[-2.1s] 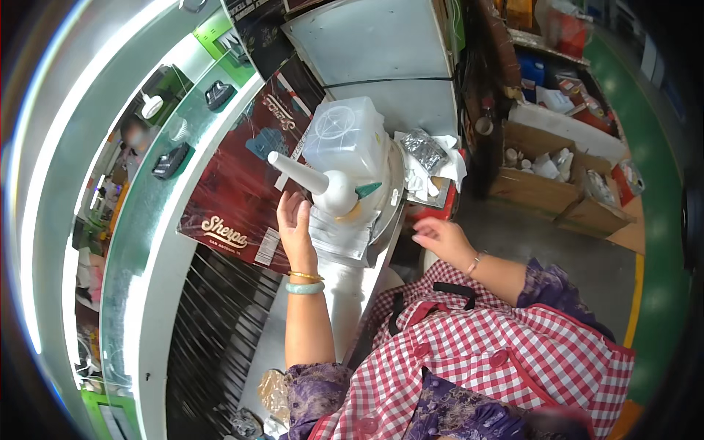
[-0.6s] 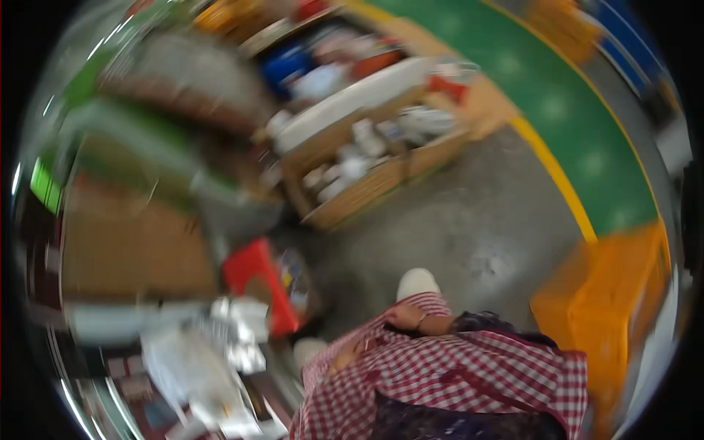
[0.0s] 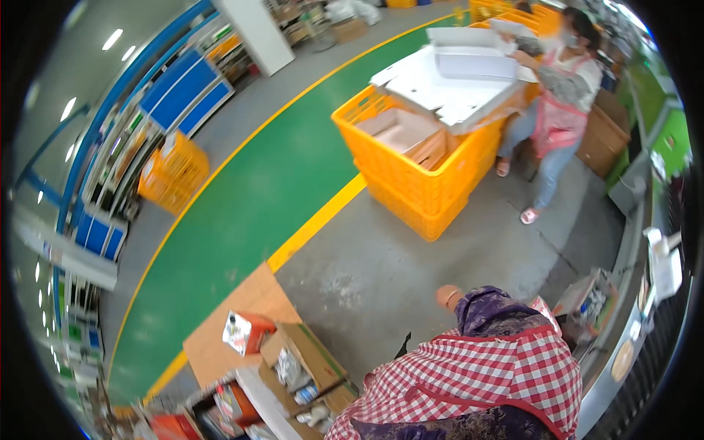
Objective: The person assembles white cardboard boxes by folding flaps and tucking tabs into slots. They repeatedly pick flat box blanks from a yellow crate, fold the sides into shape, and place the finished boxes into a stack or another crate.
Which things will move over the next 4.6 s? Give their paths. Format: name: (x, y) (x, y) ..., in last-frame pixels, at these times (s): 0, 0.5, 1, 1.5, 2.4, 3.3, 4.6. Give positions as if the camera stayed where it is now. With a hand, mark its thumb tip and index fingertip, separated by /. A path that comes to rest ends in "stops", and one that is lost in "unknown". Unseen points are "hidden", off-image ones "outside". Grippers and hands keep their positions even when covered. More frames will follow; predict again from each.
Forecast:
left hand: (381, 357)/(384, 355) (379, 348)/(384, 346) (328, 309)/(333, 310) (308, 228)/(311, 232) (297, 165)/(297, 168) (307, 149)/(307, 154) (360, 77)/(363, 81)
right hand: (440, 300)/(442, 300) (404, 328)/(406, 327) (405, 307)/(408, 306) (366, 209)/(368, 212) (361, 147)/(361, 152) (399, 87)/(412, 81) (415, 109)/(420, 116)

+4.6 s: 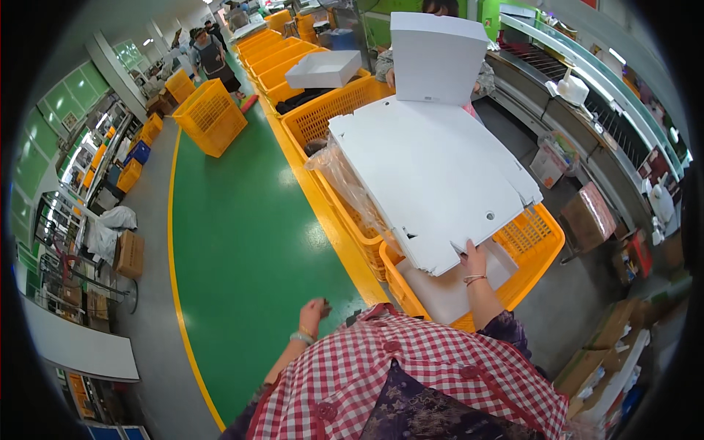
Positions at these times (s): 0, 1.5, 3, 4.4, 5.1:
white cardboard box blank: (430, 176) (419, 164) (488, 347) (520, 308) (509, 315)
left hand: (321, 300)/(325, 299) (375, 164)/(378, 169) (388, 397)/(405, 390) (490, 352)/(482, 349) (460, 366)/(452, 362)
right hand: (468, 240)/(466, 239) (475, 265)/(477, 264) (467, 428)/(488, 432) (599, 323)/(604, 311) (551, 382)/(568, 367)

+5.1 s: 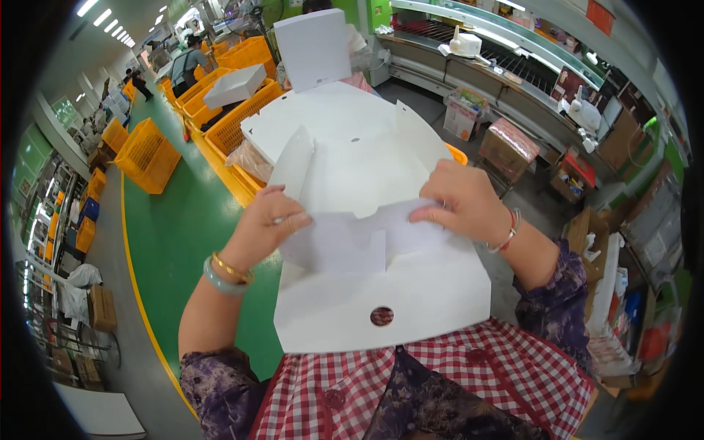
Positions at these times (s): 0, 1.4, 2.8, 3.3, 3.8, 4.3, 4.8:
white cardboard box blank: (366, 192) (347, 191) (348, 222) (351, 236) (352, 237) (357, 219) (364, 199)
left hand: (308, 220)/(304, 222) (314, 262)/(311, 261) (331, 312)/(337, 298) (334, 315)/(343, 301) (338, 313)/(345, 302) (342, 300)/(343, 296) (354, 274)/(348, 271)
right hand: (416, 222)/(429, 203) (411, 250)/(414, 243) (407, 302)/(408, 284) (398, 303)/(402, 286) (396, 303)/(399, 289) (422, 288)/(418, 277) (412, 270)/(420, 265)

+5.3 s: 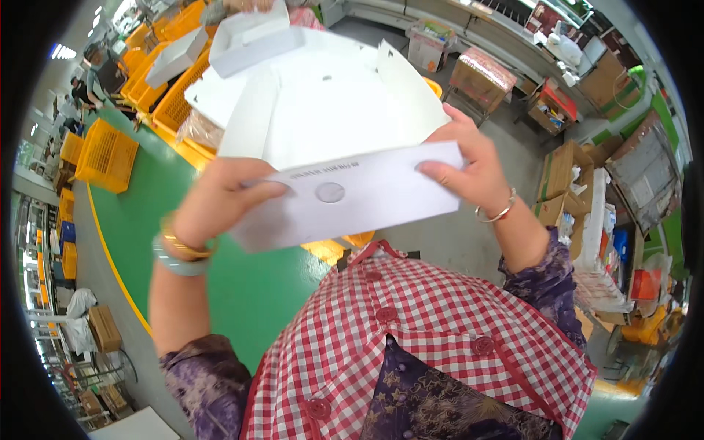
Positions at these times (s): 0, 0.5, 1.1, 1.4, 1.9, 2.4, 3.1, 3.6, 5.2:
white cardboard box blank: (336, 126) (329, 77) (282, 35) (299, 28) (331, 3) (350, 18) (337, 4) outside (470, 190)
left hand: (278, 188)/(272, 189) (139, 63)/(144, 70) unknown
right hand: (425, 177)/(426, 146) (587, 258)/outside (532, 75)/outside (539, 62)/outside (547, 108)/(540, 5) (528, 102)/(556, 4) (412, 85)/(400, 0) (375, 103)/(342, 19) (490, 259)/(466, 275)

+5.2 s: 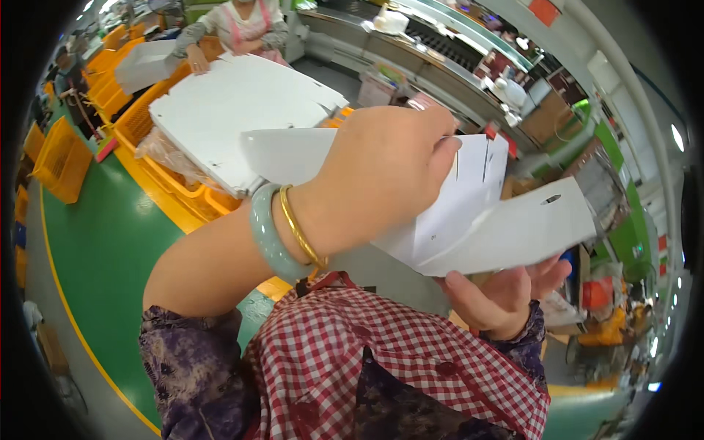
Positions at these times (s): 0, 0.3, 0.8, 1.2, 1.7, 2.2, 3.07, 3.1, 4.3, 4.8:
white cardboard box blank: (445, 203) (459, 216) (453, 219) (432, 130) (407, 86) (372, 81) (337, 166) (322, 175) (297, 188) (303, 185)
left hand: (453, 144)/(442, 137) (457, 157)/(452, 150) (427, 223)/(460, 162) (431, 79)/(426, 60) (369, 7)/(367, 3) (245, 29)/(255, 8) (239, 204)/(236, 202) (241, 211)/(237, 211) (252, 270)/(242, 256) (269, 268)/(260, 264)
right hand: (456, 260)/(445, 263) (446, 293)/(438, 290) (433, 267)/(435, 272) (409, 195)/(412, 168) (395, 143)/(391, 120) (461, 127)/(487, 96) (399, 259)/(417, 231) (388, 258)/(406, 231) (363, 268)/(373, 264) (363, 260)/(370, 259)

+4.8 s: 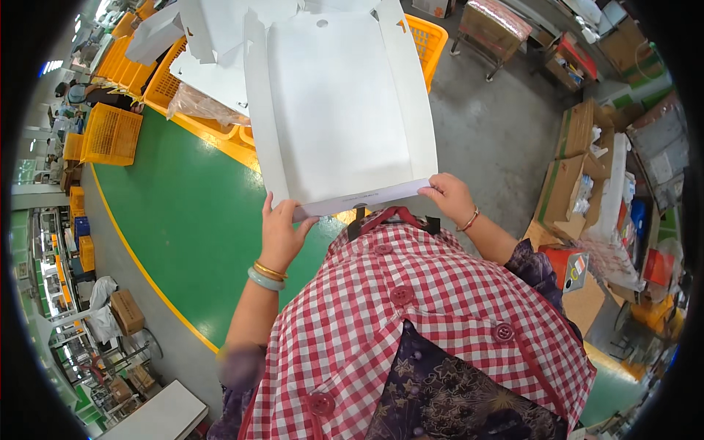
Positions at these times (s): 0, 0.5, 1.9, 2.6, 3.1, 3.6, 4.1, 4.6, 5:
white cardboard box blank: (339, 110) (324, 116) (327, 113) (323, 101) (341, 92) (348, 119) (350, 162) (354, 187) (362, 201)
left hand: (310, 213)/(299, 210) (308, 219)/(300, 213) (353, 209)/(352, 205) (358, 222)/(359, 208) (370, 213)/(369, 203) (379, 213)/(377, 209) (382, 232)/(376, 231) (388, 253)/(387, 249) (394, 265)/(392, 262)
right hand: (422, 192)/(432, 190) (395, 208)/(383, 194) (393, 198)/(389, 187) (387, 207)/(381, 187) (395, 203)/(386, 191) (394, 199)/(391, 189) (403, 232)/(397, 229) (404, 250)/(400, 250) (405, 259)/(403, 259)

